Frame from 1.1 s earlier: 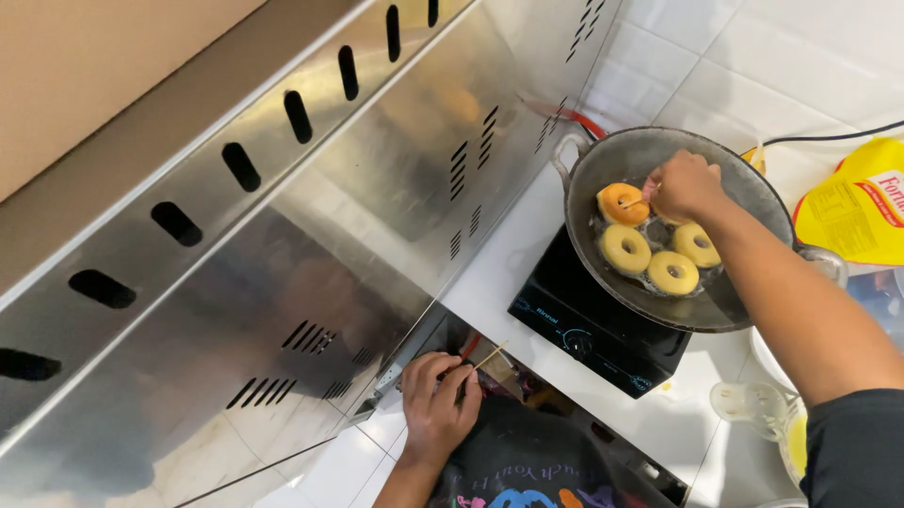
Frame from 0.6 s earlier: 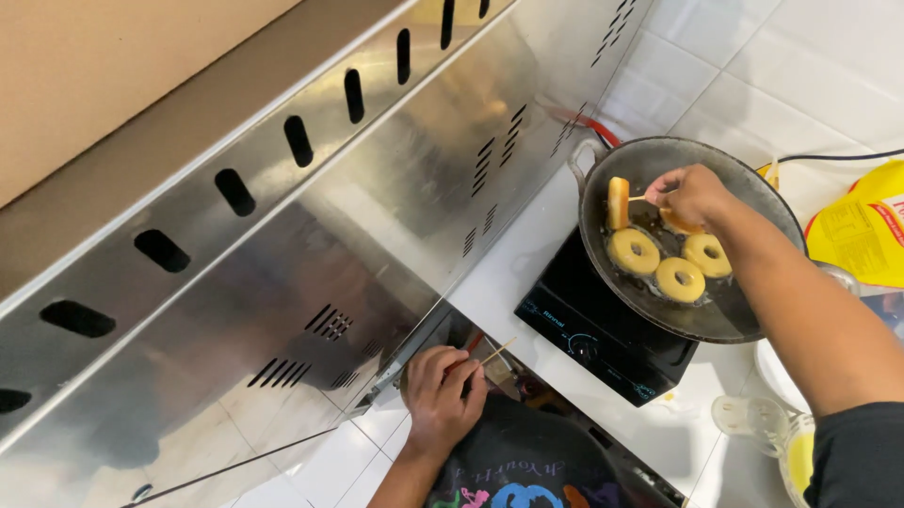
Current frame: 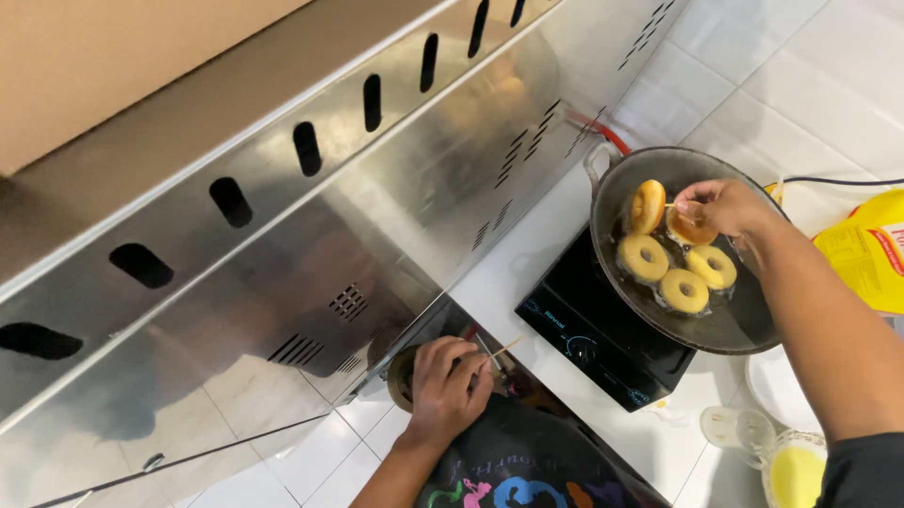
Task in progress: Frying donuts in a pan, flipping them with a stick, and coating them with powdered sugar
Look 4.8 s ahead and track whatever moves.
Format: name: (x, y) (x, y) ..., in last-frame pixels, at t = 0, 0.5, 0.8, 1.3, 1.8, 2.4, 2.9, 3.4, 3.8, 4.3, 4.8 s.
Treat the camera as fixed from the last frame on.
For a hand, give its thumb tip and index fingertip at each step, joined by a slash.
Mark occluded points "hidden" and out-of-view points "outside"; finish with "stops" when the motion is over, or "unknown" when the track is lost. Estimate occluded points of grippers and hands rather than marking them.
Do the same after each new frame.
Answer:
wooden stick: (674, 205) (673, 204) (670, 210) (661, 224) (664, 258) (661, 274) (664, 273) (662, 288) (724, 219) (703, 221) (704, 222)
pale yellow donut: (643, 258) (643, 258) (643, 258) (643, 258) (642, 262) (639, 283) (639, 283) (643, 277) stops
right hand: (679, 204)/(677, 208) (689, 205)/(686, 211) (693, 196)/(692, 196) (686, 222)/(687, 217) (716, 255)/(698, 261) (694, 257)/(673, 279) (683, 267)/(680, 276) (691, 266)/(701, 293) (747, 217)/(748, 221) (717, 216)/(704, 217) (706, 214)/(707, 221)

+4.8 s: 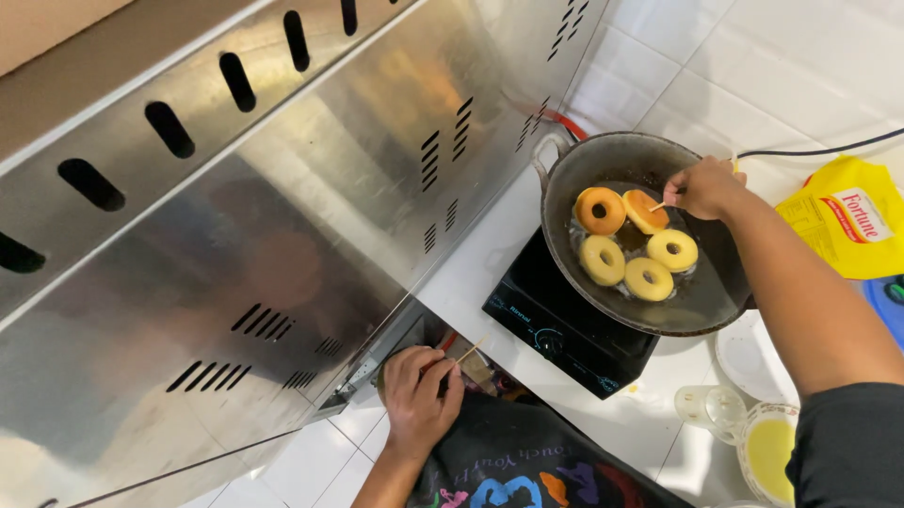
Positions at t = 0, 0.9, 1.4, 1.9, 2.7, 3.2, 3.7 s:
wooden stick: (664, 205) (687, 190) (672, 174) (654, 170) (844, 253) (845, 358) (852, 412)
thin wooden skewer: (468, 353) (470, 347) (465, 350) (460, 354) (484, 334) (518, 300) (509, 276)
golden-brown donut: (646, 210) (658, 190) (630, 182) (633, 194) (642, 199) stops
left hand: (454, 362)/(452, 363) (455, 355)/(455, 355) (452, 359)/(451, 358) (449, 360)/(447, 361) (468, 347)/(467, 344) (498, 308)/(497, 308) (504, 292)/(502, 288)
right hand: (665, 196)/(667, 203) (713, 194)/(693, 199) (699, 169)/(704, 181) (679, 156)/(684, 163) (850, 281)/(854, 283) (858, 398)/(855, 398) (852, 452)/(845, 447)

